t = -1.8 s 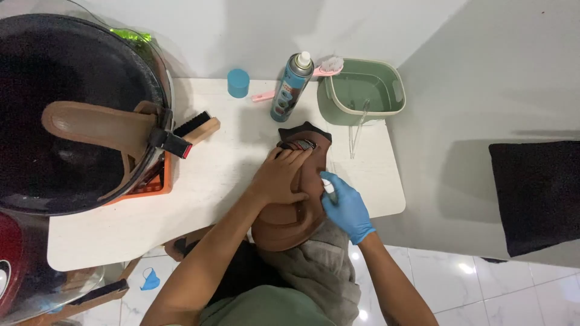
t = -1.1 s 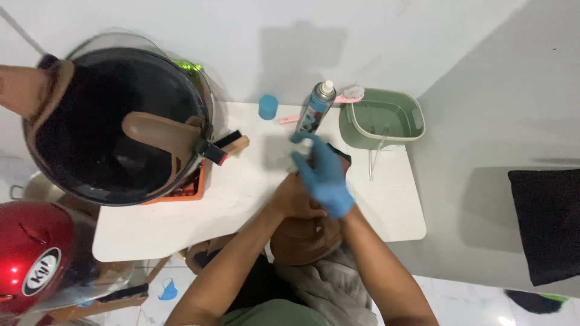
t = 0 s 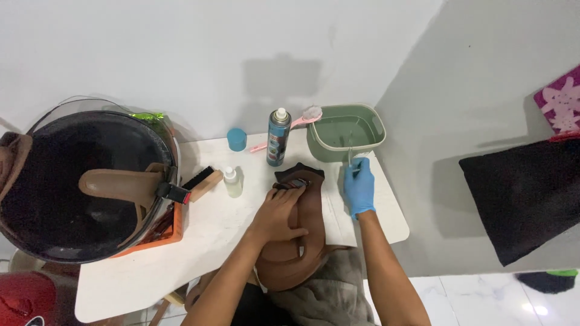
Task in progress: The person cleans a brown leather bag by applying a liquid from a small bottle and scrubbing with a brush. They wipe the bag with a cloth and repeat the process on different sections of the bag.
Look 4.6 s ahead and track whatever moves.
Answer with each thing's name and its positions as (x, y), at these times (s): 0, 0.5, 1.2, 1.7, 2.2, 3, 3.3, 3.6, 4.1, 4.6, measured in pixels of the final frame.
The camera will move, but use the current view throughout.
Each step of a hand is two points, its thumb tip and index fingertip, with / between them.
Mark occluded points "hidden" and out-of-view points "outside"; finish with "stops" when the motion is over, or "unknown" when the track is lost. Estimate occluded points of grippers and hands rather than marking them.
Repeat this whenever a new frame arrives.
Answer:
clear toothbrush: (350, 156) (352, 133) (333, 195) (326, 206) (326, 211) (319, 203) (320, 217) (329, 199) (332, 195) (330, 193)
left hand: (308, 235)/(305, 186) (308, 236)/(304, 188) (306, 238)/(303, 187) (305, 242)/(302, 187) (302, 237)/(299, 202) (290, 237)/(304, 193) (293, 229)/(301, 194) (301, 237)/(302, 194) stops
right hand: (348, 169)/(353, 167) (359, 133)/(358, 134) (338, 198)/(338, 196) (331, 209)/(329, 206) (330, 214)/(327, 210) (322, 205)/(320, 204) (321, 216)/(317, 214) (333, 207)/(330, 203) (336, 202)/(333, 199) (334, 200)/(332, 195)

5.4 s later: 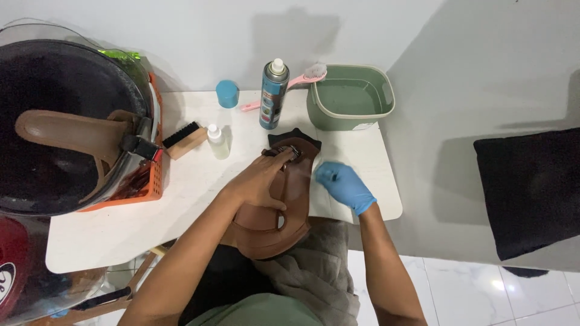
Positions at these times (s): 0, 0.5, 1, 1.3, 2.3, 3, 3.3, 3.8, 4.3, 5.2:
clear toothbrush: (313, 176) (311, 178) (322, 177) (324, 186) (313, 181) (323, 184) (323, 184) (317, 178) (312, 175) (362, 131)
left hand: (288, 212)/(294, 152) (287, 214)/(289, 152) (288, 216)/(291, 159) (289, 217)/(292, 168) (288, 219)/(291, 165) (282, 191)/(288, 172) (283, 198)/(288, 171) (289, 203)/(289, 170) (288, 205)/(292, 167) (295, 208)/(292, 167)
right hand: (314, 178)/(311, 175) (314, 178)/(310, 178) (325, 182)/(324, 179) (330, 186)/(328, 186) (315, 184)/(314, 181) (327, 186)/(327, 186) (328, 187)/(328, 186) (319, 182)/(318, 182) (316, 180)/(314, 180) (362, 141)/(364, 136)

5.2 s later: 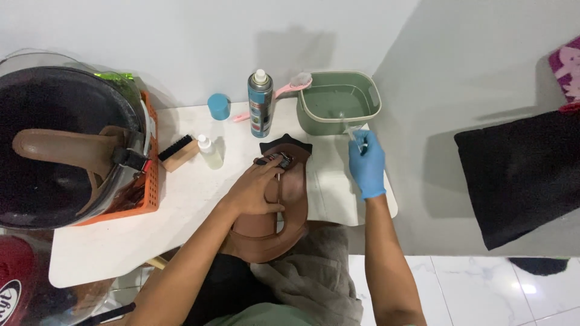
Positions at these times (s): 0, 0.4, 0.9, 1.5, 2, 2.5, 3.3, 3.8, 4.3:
grey cloth: (317, 276) (317, 276) (317, 276) (334, 263) (316, 210) (317, 229) (312, 233) (315, 232) (320, 238)
right hand: (352, 143)/(354, 138) (346, 150)/(348, 146) (348, 238)/(353, 236) (403, 237)/(401, 235) (294, 197)/(293, 190) (294, 186)/(296, 176) (307, 181)/(306, 167) (310, 180)/(311, 167) (316, 229)/(313, 213)

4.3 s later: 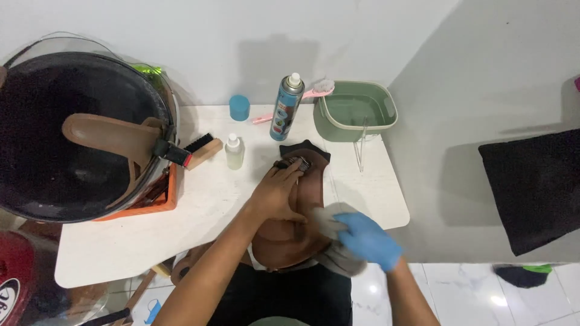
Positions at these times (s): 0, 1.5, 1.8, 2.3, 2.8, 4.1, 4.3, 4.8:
grey cloth: (337, 243) (347, 230) (338, 240) (343, 246) (342, 248) (340, 238) (343, 255) (344, 257)
right hand: (333, 233)/(328, 217) (313, 187)/(311, 179) (331, 191)/(329, 187) (324, 194)/(321, 189) (321, 194)/(322, 193) (306, 189)/(301, 181) (314, 223)/(305, 216) (315, 216)/(313, 218)

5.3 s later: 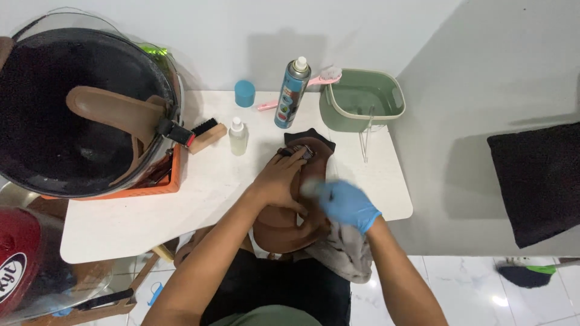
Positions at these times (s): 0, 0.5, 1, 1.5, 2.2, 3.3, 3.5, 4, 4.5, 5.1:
grey cloth: (343, 243) (342, 241) (341, 232) (343, 232) (340, 235) (350, 222) (343, 245) (348, 235) (340, 266) (337, 268)
right hand: (320, 200)/(320, 199) (313, 195)/(311, 192) (317, 174)/(313, 170) (328, 170)/(321, 167) (326, 191)/(314, 187) (312, 195)/(301, 183) (314, 197)/(306, 188) (324, 253)/(318, 236) (323, 298)/(302, 277) (308, 294)/(299, 278)

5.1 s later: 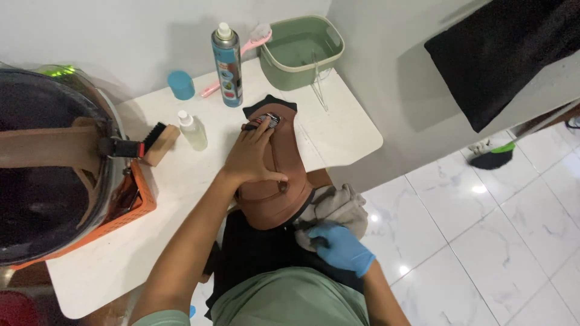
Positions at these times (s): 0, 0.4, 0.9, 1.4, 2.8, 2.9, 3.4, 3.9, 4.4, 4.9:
clear toothbrush: (319, 82) (319, 82) (319, 82) (317, 78) (303, 122) (302, 152) (304, 123) (307, 140) (310, 151) (302, 123)
grey cloth: (335, 213) (335, 205) (324, 210) (334, 206) stops
right hand: (318, 246)/(305, 236) (310, 234)/(304, 217) (322, 205)/(317, 199) (317, 98)/(327, 89) (312, 130)/(311, 129) (312, 147)/(309, 148) (314, 133)/(310, 133) (319, 142)/(316, 142) (315, 143)/(311, 142) (310, 133)/(308, 130)

